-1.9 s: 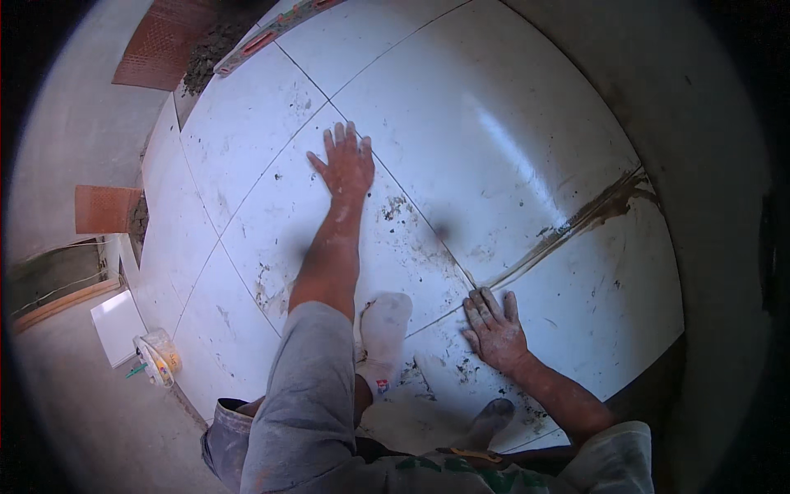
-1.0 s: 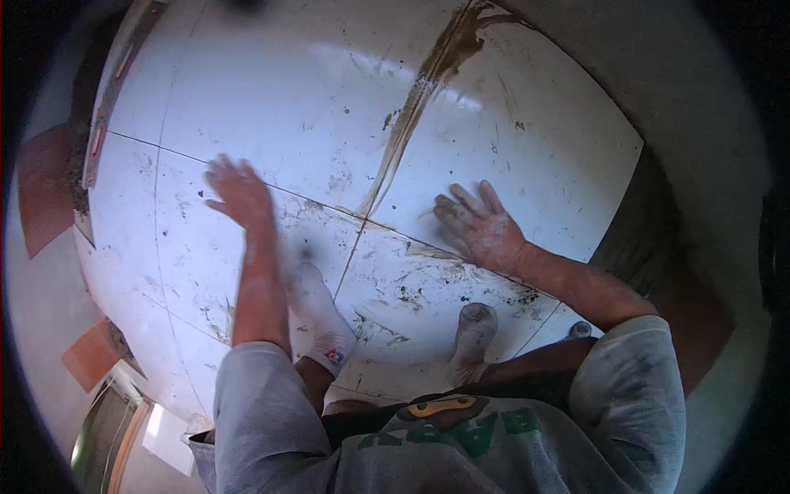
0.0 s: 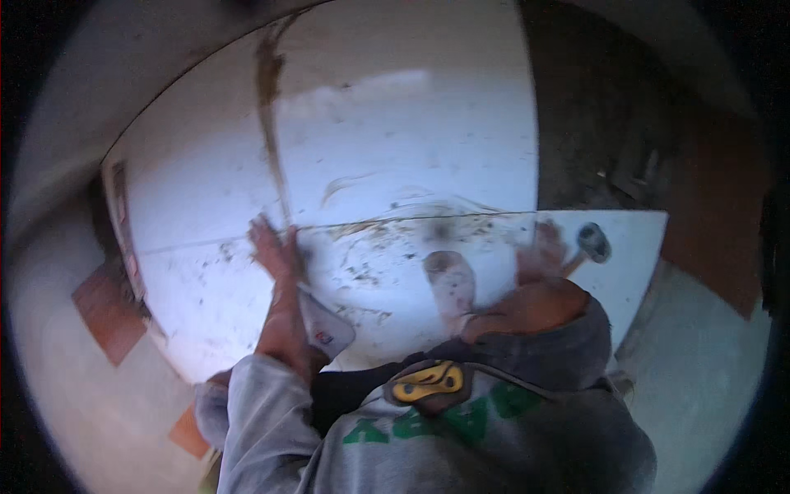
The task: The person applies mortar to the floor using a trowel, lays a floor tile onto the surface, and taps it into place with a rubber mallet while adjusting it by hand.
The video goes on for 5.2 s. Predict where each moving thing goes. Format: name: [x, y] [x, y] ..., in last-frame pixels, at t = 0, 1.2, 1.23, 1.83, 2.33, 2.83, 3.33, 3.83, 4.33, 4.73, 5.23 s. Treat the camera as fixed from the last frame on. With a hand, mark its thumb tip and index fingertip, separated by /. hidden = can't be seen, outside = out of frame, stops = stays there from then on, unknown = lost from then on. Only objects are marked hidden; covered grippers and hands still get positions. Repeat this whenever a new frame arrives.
rubber mallet with wooden handle: [586, 249] [418, 207] [431, 205] [379, 186] [345, 204] [364, 194] [513, 209] [445, 203] [436, 196] [418, 194] [440, 194]
left hand: [295, 229]/[261, 215] [304, 226]/[266, 216] [304, 225]/[266, 215] [370, 212]/[315, 216] [356, 218]/[322, 217] [360, 220]/[316, 215] [403, 215]/[345, 190] [388, 219]/[343, 191] [390, 219]/[338, 196] [396, 218]/[345, 192] [403, 214]/[353, 189]
right hand: [506, 262]/[516, 243] [444, 235]/[446, 218] [446, 236]/[449, 218] [414, 212]/[431, 203] [392, 224]/[411, 211] [411, 238]/[428, 223] [507, 244]/[507, 240] [466, 247]/[478, 231] [458, 237]/[465, 225] [448, 229]/[465, 226] [465, 235]/[476, 227]

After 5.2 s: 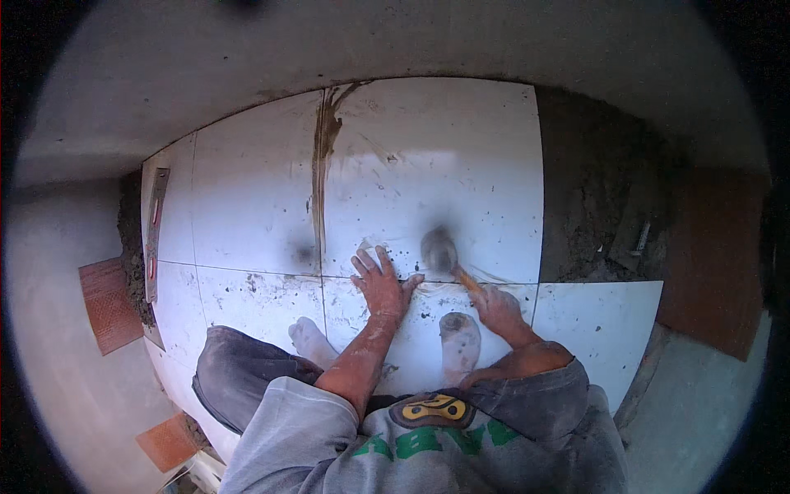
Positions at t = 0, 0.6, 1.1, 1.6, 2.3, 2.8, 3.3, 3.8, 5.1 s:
rubber mallet with wooden handle: [452, 264] [484, 171] [525, 157] [520, 179] [486, 167] [537, 153] [609, 147] [614, 175] [427, 146]
left hand: [418, 278]/[377, 250] [427, 231]/[375, 186] [426, 229]/[374, 184] [426, 227]/[376, 181] [408, 227]/[359, 185] [400, 222]/[355, 184] [396, 219]/[346, 185] [408, 224]/[359, 187] [309, 240]/[290, 225]
right hand: [471, 302]/[481, 296] [483, 223]/[480, 237] [504, 220]/[488, 225] [486, 228]/[480, 234] [480, 238]/[478, 250] [510, 214]/[511, 225] [561, 203]/[543, 214] [560, 216]/[539, 207] [459, 213]/[458, 226]

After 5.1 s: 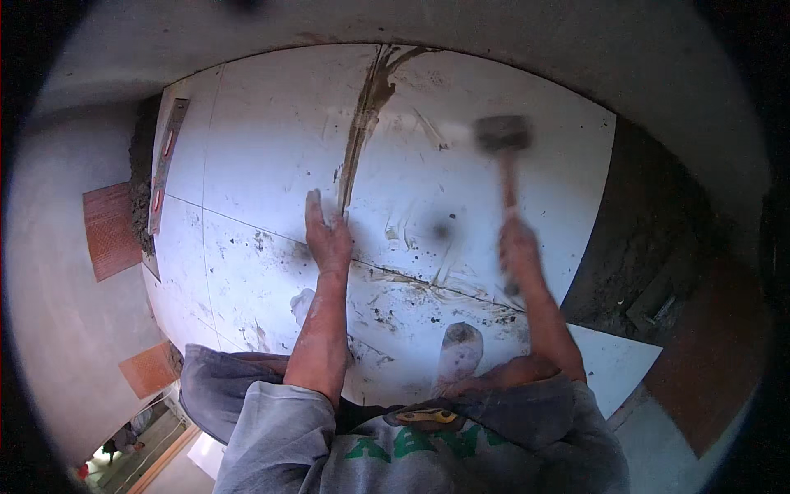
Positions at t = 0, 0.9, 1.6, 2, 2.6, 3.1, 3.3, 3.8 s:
rubber mallet with wooden handle: [506, 157] [607, 221] [646, 326] [589, 432] [598, 424] stops
flat rectangular trowel: [655, 305] [655, 305] [655, 305] [655, 305] [655, 305] [671, 277] [680, 269] [688, 205]
left hand: [340, 212]/[322, 190] [478, 205]/[453, 138] [459, 194]/[435, 129] [491, 205]/[486, 141] [537, 247]/[538, 183] [534, 255]/[532, 175] [525, 259]/[523, 175] [527, 259]/[536, 173]
right hand: [508, 225]/[502, 237] [526, 268]/[533, 274] [545, 343]/[540, 337] [519, 416]/[522, 420] [549, 418]/[558, 413] [668, 285]/[658, 296] [683, 292]/[668, 293] [690, 229]/[692, 218]

